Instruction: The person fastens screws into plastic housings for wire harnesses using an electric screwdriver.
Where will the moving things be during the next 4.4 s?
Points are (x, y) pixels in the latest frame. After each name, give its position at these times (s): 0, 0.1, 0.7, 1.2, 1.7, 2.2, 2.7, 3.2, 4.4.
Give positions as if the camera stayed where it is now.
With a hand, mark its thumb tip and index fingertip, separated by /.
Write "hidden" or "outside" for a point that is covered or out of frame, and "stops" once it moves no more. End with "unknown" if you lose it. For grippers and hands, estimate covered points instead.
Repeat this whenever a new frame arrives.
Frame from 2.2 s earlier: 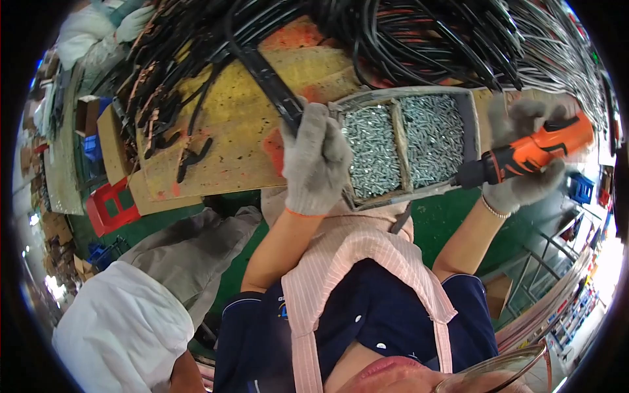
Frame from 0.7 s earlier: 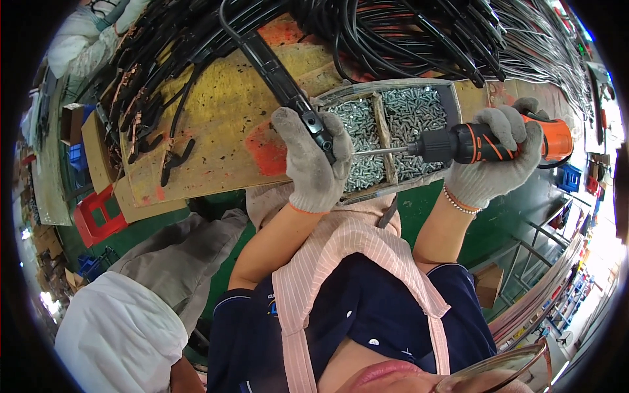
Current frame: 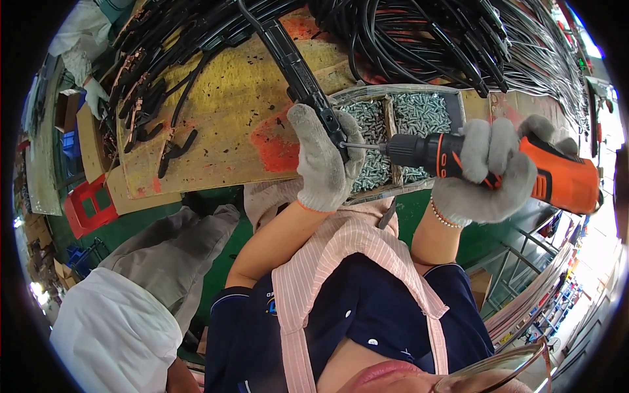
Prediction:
orange and black electric screwdriver: (506, 168) (512, 177) (525, 162) (534, 176) (523, 166) (526, 170) (530, 175) (529, 166) (500, 138)
left hand: (296, 107)/(334, 99) (299, 108)/(338, 110) (292, 105)/(345, 122) (299, 110)/(331, 89) (295, 110)/(321, 90) (294, 110)/(313, 88) (300, 108)/(327, 91) (359, 120)/(328, 100) (362, 118)/(334, 100)
right hand: (507, 146)/(507, 144) (503, 143)/(510, 135) (466, 150)/(512, 81) (534, 161)/(555, 143) (522, 150)/(541, 132) (530, 155)/(543, 145) (544, 169)/(551, 156) (564, 172)/(571, 151) (538, 135)/(555, 101)

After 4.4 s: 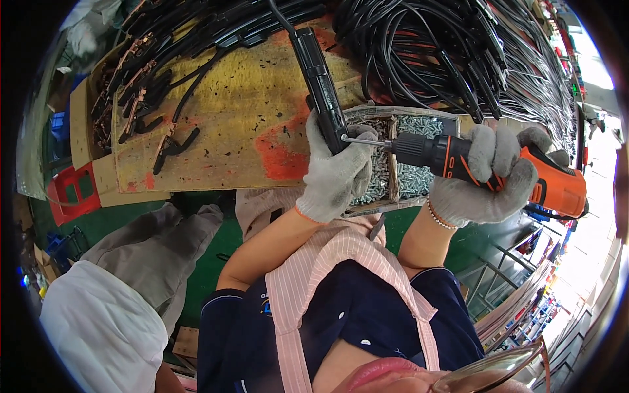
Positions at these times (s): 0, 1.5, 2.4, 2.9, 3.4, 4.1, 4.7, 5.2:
orange and black electric screwdriver: (496, 169) (511, 140) (515, 158) (520, 145) (521, 160) (505, 164) (527, 259) (520, 201)
black plastic housing on a cable: (320, 88) (328, 89) (330, 87) (334, 86) (336, 86) (339, 93) (469, 23) (509, 48)
left hand: (368, 136)/(342, 115) (368, 138)/(336, 110) (372, 134)/(334, 111) (376, 133)/(336, 107) (374, 140)/(336, 109) (374, 142)/(343, 117) (486, 108)/(487, 77) (534, 91)/(520, 64)
right hand: (529, 169)/(548, 141) (586, 199)/(594, 104) (497, 130)/(584, 107) (600, 236)/(594, 104) (507, 137)/(580, 110) (473, 131)/(526, 113) (547, 274)/(561, 270) (523, 203)/(533, 186)

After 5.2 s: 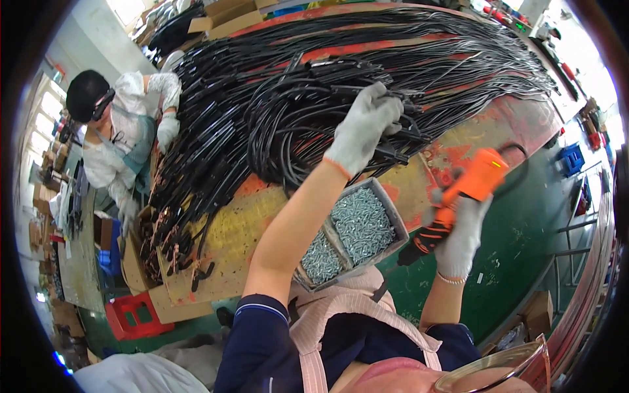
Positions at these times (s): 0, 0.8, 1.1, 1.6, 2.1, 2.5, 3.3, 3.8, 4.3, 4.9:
orange and black electric screwdriver: (460, 201) (320, 213) (320, 213) (320, 213) (320, 213) (320, 213) (320, 213) (320, 213) (355, 198) (402, 202)
black plastic housing on a cable: (219, 198) (219, 198) (234, 191) (218, 260) (234, 250) (214, 242) (247, 234) (244, 206) (251, 224) (261, 223)
copper clamp with black lever: (200, 274) (200, 274) (212, 275) (196, 281) (218, 270) (207, 256) hidden hidden hidden hidden
left hand: (400, 105)/(389, 91) (220, 273)/(212, 270) (222, 283)/(213, 283) (199, 289)/(188, 277) (219, 269)/(210, 254) (195, 253)/(244, 244) (229, 224)/(211, 206) (268, 213)/(235, 191) (275, 234)/(271, 231) (278, 230)/(281, 229)
right hand: (451, 204)/(473, 175) (282, 200)/(259, 183) (247, 185)/(230, 178) (229, 252)/(221, 242) (249, 241)/(235, 223) (221, 240)/(195, 213) (222, 149)/(229, 161) (199, 139)/(217, 126) (359, 216)/(371, 185) (437, 181)/(433, 143)

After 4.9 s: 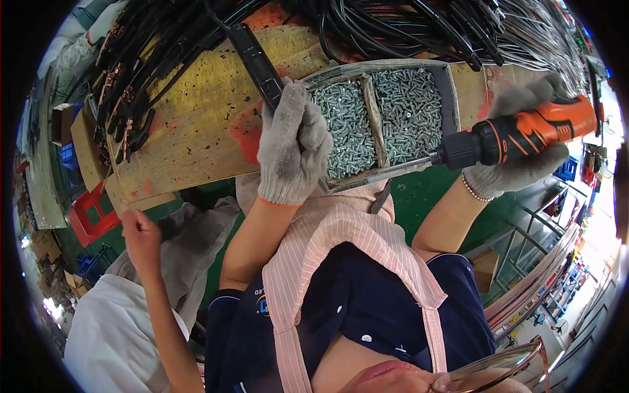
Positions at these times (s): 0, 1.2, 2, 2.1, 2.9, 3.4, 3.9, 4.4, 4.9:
orange and black electric screwdriver: (521, 134) (493, 129) (489, 112) (485, 113) (454, 99) (477, 113) (439, 138) (494, 130) (546, 149)
black plastic housing on a cable: (263, 77) (264, 73) (265, 76) (267, 73) (266, 77) (270, 76) (277, 72) (276, 73) (268, 74)
left hand: (293, 91)/(296, 90) (285, 89)/(295, 85) (264, 96)/(298, 79) (262, 97)/(295, 80) (251, 101)/(298, 82) (256, 97)/(303, 81) (256, 99)/(319, 109) (252, 95)/(315, 103) (322, 106)/(304, 88)
right hand: (568, 144)/(563, 93) (527, 128)/(543, 96) (519, 95)/(519, 85) (515, 95)/(514, 85) (497, 78)/(498, 57) (519, 101)/(524, 64) (440, 134)/(546, 20) (411, 78)/(460, 5) (550, 124)/(568, 117)

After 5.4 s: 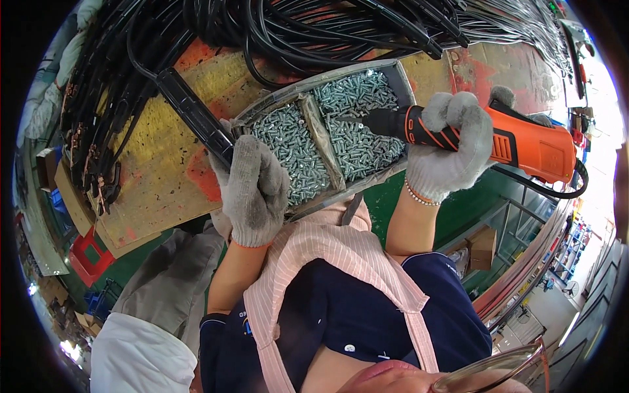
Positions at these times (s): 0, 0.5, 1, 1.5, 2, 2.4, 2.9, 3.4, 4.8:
orange and black electric screwdriver: (479, 135) (492, 153) (500, 165) (504, 167) (494, 144) (462, 124) (442, 117) (444, 126) (469, 161)
black plastic housing on a cable: (199, 120) (196, 119) (200, 119) (204, 118) (204, 119) (212, 116) (210, 115) (208, 118) (197, 128)
left hand: (250, 143)/(234, 121) (248, 147)/(232, 121) (258, 144)/(235, 120) (268, 143)/(235, 122) (268, 145)/(236, 121) (277, 147)/(245, 114) (278, 160)/(241, 112) (280, 160)/(237, 113) (264, 187)/(225, 119)
right hand: (476, 112)/(493, 86) (493, 136)/(519, 111) (518, 155)/(533, 126) (539, 163)/(548, 139) (518, 129)/(522, 114) (515, 107)/(507, 87) (489, 95)/(480, 81) (507, 114)/(503, 86) (541, 171)/(541, 125)

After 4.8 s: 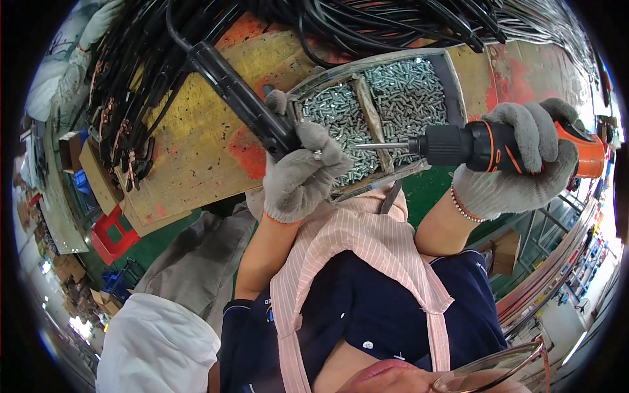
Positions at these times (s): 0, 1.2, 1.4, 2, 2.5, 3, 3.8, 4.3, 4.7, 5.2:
orange and black electric screwdriver: (511, 147) (538, 175) (532, 163) (549, 181) (503, 136) (487, 123) (498, 155) (486, 208) (460, 191) (537, 145)
black plastic housing on a cable: (244, 100) (250, 103) (251, 102) (253, 100) (277, 92) (279, 86) (277, 87) (294, 81) (300, 81) (284, 83)
left hand: (313, 163)/(273, 95) (309, 135)/(283, 106) (312, 131)/(284, 104) (326, 131)/(285, 103) (349, 142)/(299, 98) (342, 139)/(303, 97) (338, 132)/(306, 100) (349, 129)/(309, 103) (347, 128)/(311, 103) (337, 132)/(300, 106)
right hand: (574, 160)/(573, 118) (541, 157)/(564, 144) (537, 146)/(556, 136) (577, 185)/(587, 168) (570, 137)/(572, 94) (544, 112)/(550, 72) (554, 166)/(577, 109) (512, 231)/(588, 142) (440, 157)/(529, 61) (425, 104)/(490, 16)

